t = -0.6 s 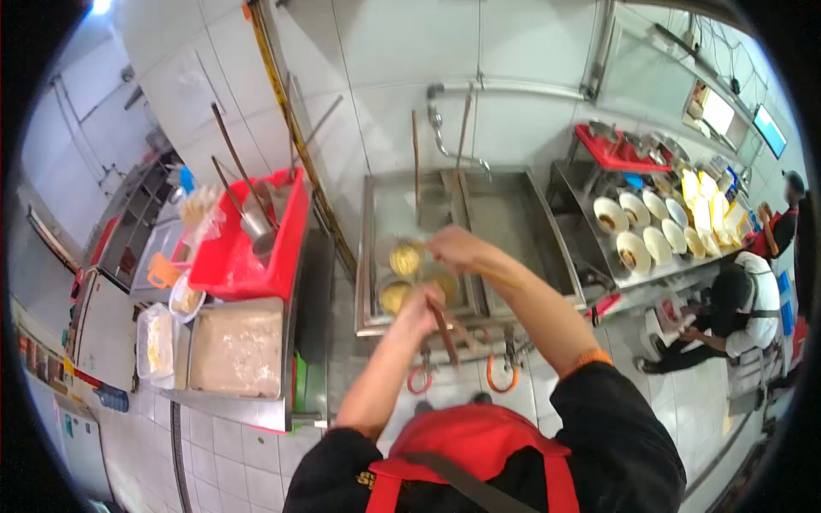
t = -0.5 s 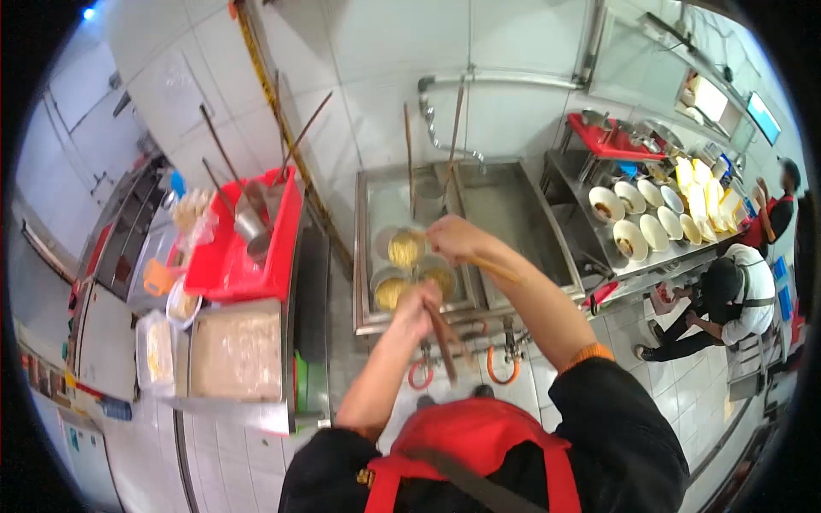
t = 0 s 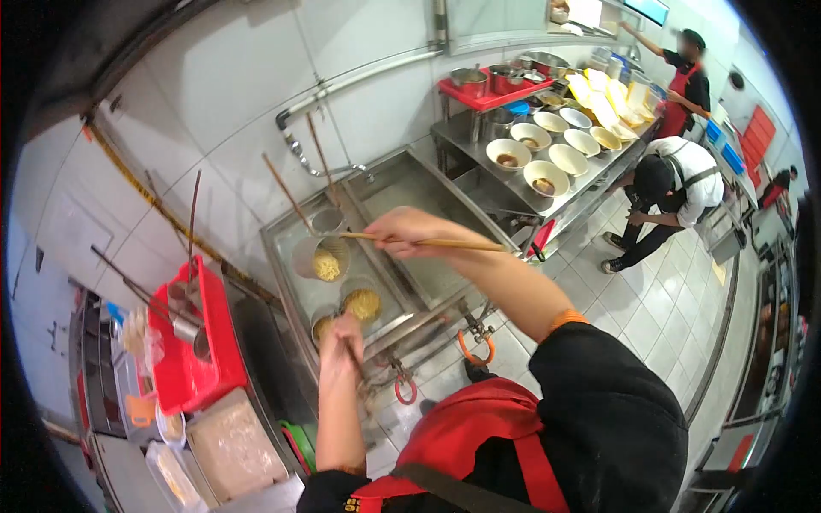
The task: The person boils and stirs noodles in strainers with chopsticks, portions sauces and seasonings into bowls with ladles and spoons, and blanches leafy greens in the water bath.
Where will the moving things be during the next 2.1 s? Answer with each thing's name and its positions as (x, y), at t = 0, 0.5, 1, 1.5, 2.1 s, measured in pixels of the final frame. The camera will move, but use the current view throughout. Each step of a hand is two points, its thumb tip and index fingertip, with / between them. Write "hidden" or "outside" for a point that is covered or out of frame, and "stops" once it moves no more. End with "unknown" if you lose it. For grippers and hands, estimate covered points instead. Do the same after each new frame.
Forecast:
metal noodle strainer with light wooden handle: (322, 259) (553, 91) (551, 92) (369, 180) (163, 387)
pair of noodle strainers with dark wooden handles: (344, 314) (365, 272) (369, 261) (311, 317) (306, 322)
left hand: (340, 316)/(342, 309) (347, 294)/(351, 285) (348, 290)/(359, 277) (319, 332)/(321, 328) (322, 317)/(323, 315)
right hand: (381, 233)/(371, 234) (536, 127)/(545, 119) (528, 132)/(539, 122) (477, 221)/(460, 198) (191, 321)/(194, 327)

